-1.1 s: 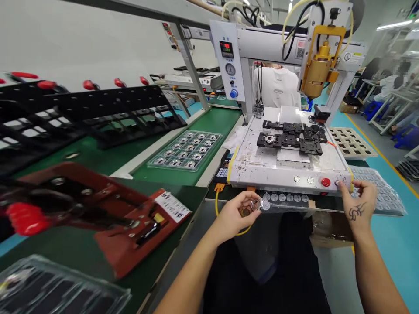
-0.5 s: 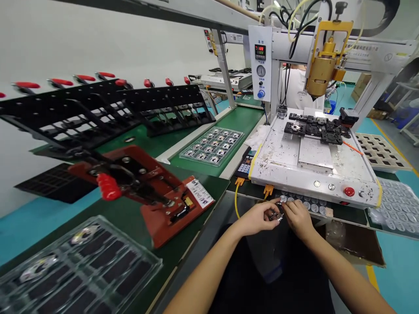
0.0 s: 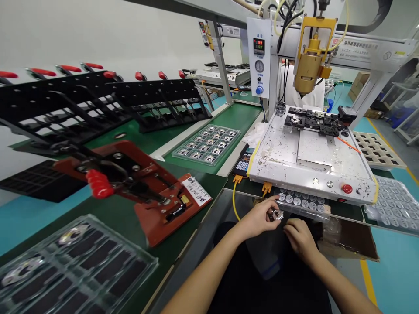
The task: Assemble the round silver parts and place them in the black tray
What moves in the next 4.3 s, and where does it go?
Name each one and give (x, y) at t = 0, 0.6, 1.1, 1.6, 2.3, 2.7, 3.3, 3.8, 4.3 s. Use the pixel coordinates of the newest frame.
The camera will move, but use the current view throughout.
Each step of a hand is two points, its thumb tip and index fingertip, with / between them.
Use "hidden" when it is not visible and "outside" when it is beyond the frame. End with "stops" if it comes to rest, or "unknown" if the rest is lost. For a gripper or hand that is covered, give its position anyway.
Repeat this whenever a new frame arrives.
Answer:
silver watch case: (275, 214) (282, 221) (276, 227) (278, 233) (279, 233) (274, 227) (253, 229) (230, 208) (192, 202)
round silver disc: (288, 205) (299, 220) (292, 227) (278, 235) (278, 235) (273, 228) (253, 232) (234, 204) (198, 199)
red-handled press lever: (99, 183) (99, 183) (99, 183) (99, 183) (99, 183) (99, 183) (99, 183) (117, 196) (55, 124)
left hand: (278, 223)/(278, 214) (289, 232)/(280, 215) (275, 227)/(279, 215) (277, 234)/(281, 218) (282, 237)/(285, 221) (274, 233)/(273, 208) (257, 227)/(260, 228) (149, 194)/(122, 226) (44, 185)/(60, 178)
right hand: (288, 229)/(283, 229) (299, 217)/(300, 219) (295, 222)/(299, 231) (285, 228)/(289, 236) (285, 228)/(291, 237) (278, 228)/(275, 227) (261, 237)/(249, 222) (244, 207)/(238, 190) (205, 203)/(200, 191)

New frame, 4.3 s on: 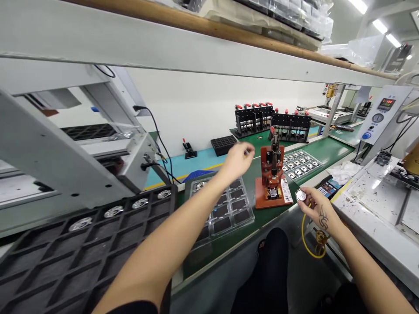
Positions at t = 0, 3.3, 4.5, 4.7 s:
silver watch case: (301, 195) (274, 195) stops
silver watch case: hidden (262, 195) outside outside
left hand: (258, 154)/(259, 153) (257, 193)/(258, 195) (397, 197)/(396, 188) (396, 195)/(396, 188)
right hand: (299, 200)/(298, 191) (344, 241)/(330, 237) outside outside

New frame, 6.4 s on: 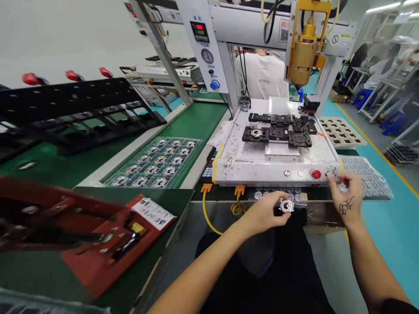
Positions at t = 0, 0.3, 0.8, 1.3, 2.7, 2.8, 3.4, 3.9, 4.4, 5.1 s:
silver watch case: (286, 206) (288, 212) (287, 210) (284, 208) (244, 237) (244, 237) (248, 236) (241, 232) (227, 240) (194, 227)
round silver disc: hidden hidden hidden (312, 208) (230, 246) (231, 246) (235, 245) (222, 246) (195, 267) hidden
left hand: (285, 213)/(287, 199) (288, 220)/(292, 209) (287, 218)/(291, 208) (287, 216)/(285, 204) (239, 239)/(249, 220) (240, 240)/(250, 220) (247, 241)/(252, 220) (241, 239)/(238, 213) (227, 243)/(230, 240) outside
right hand: (328, 179)/(334, 181) (305, 199)/(300, 198) (304, 213)/(299, 214) (310, 207)/(305, 201) (251, 230)/(259, 235) (252, 230)/(259, 236) (253, 231)/(261, 237) (246, 233)/(246, 231) (233, 246)/(229, 226) (206, 231)/(195, 217)

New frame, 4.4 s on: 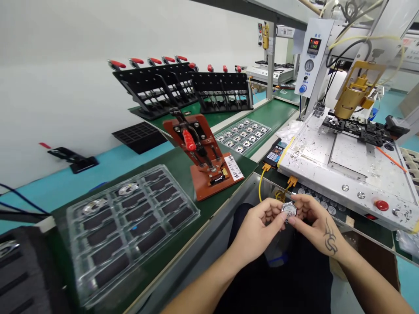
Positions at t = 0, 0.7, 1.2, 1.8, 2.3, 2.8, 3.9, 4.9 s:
silver watch case: (217, 180) (217, 180) (217, 180) (207, 179) outside outside outside hidden
silver watch case: (289, 210) (280, 183) (251, 175) (229, 166) (214, 179) (217, 178) stops
silver watch case: (128, 188) (128, 188) (128, 188) (128, 188) (128, 188) (128, 188) (178, 183) (406, 193)
round silver disc: hidden hidden (208, 180) (205, 180) outside hidden hidden hidden
round silver disc: (289, 210) (260, 204) (233, 183) (211, 169) (176, 186) (168, 196) hidden hidden
red-handled press lever: (189, 140) (196, 149) (178, 95) (178, 95) (178, 95) (164, 80) (189, 137) (189, 137)
left hand: (289, 212)/(287, 212) (221, 150)/(200, 168) (162, 128)/(170, 137) (213, 183)/(211, 181) outside outside (174, 184)/(173, 185) (327, 143)/(328, 137)
right hand: (290, 218)/(289, 202) (278, 194)/(276, 181) (246, 181)/(246, 174) (223, 173)/(224, 169) (214, 179)/(219, 177) (75, 19)/(112, 50) (269, 192)/(264, 187) (398, 197)/(398, 187)

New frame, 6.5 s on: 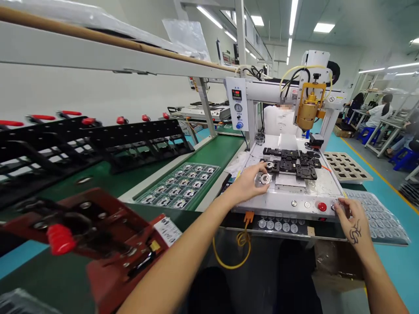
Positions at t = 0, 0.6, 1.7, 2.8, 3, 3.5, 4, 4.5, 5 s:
silver watch case: (265, 178) (281, 201) (291, 239) (258, 251) (260, 255) (259, 257) (261, 257) (248, 251) (214, 265)
round silver disc: hidden hidden hidden (270, 250) (258, 255) (257, 256) (259, 257) (244, 253) (200, 275)
left hand: (267, 187)/(267, 178) (281, 212)/(281, 197) (290, 249)/(294, 237) (258, 253)/(265, 242) (259, 256)/(265, 242) (262, 259)/(268, 244) (267, 263)/(269, 248) (254, 257)/(254, 248) (188, 252)/(192, 249)
right hand: (336, 206)/(339, 202) (336, 208)/(343, 206) (312, 252)/(309, 253) (278, 245)/(283, 256) (270, 252)/(275, 260) (269, 253)/(274, 262) (269, 255)/(280, 262) (256, 250)/(261, 252) (234, 264)/(216, 251)

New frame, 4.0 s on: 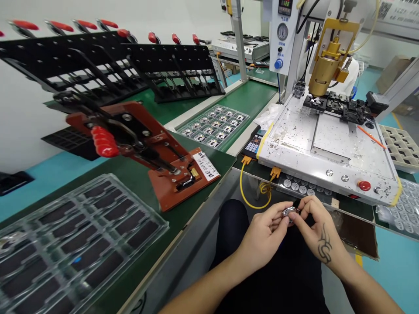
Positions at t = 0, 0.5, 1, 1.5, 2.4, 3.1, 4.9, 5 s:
silver watch case: (185, 182) (185, 182) (185, 182) (185, 182) (173, 181) outside hidden hidden
silver watch case: (290, 213) (282, 204) (261, 200) (235, 176) (198, 169) (179, 185) stops
silver watch case: (8, 242) (8, 242) (8, 242) (8, 242) (8, 242) (8, 242) outside (38, 214)
round silver disc: hidden hidden hidden hidden (173, 181) outside hidden hidden
round silver disc: (291, 214) (283, 208) (241, 220) (188, 200) (176, 176) (119, 203) hidden hidden
red-handled press lever: (104, 141) (104, 141) (104, 141) (92, 130) (105, 143) stops
left hand: (293, 219)/(295, 206) (284, 211)/(282, 202) (224, 188)/(227, 185) (83, 90)/(86, 142) (180, 185)/(178, 181) outside outside (25, 224)/(25, 225)
right hand: (294, 212)/(303, 221) (287, 206)/(287, 207) (263, 210)/(249, 194) (234, 187)/(230, 168) (197, 177)/(193, 171) (140, 100)/(173, 129) (262, 199)/(251, 190) unknown

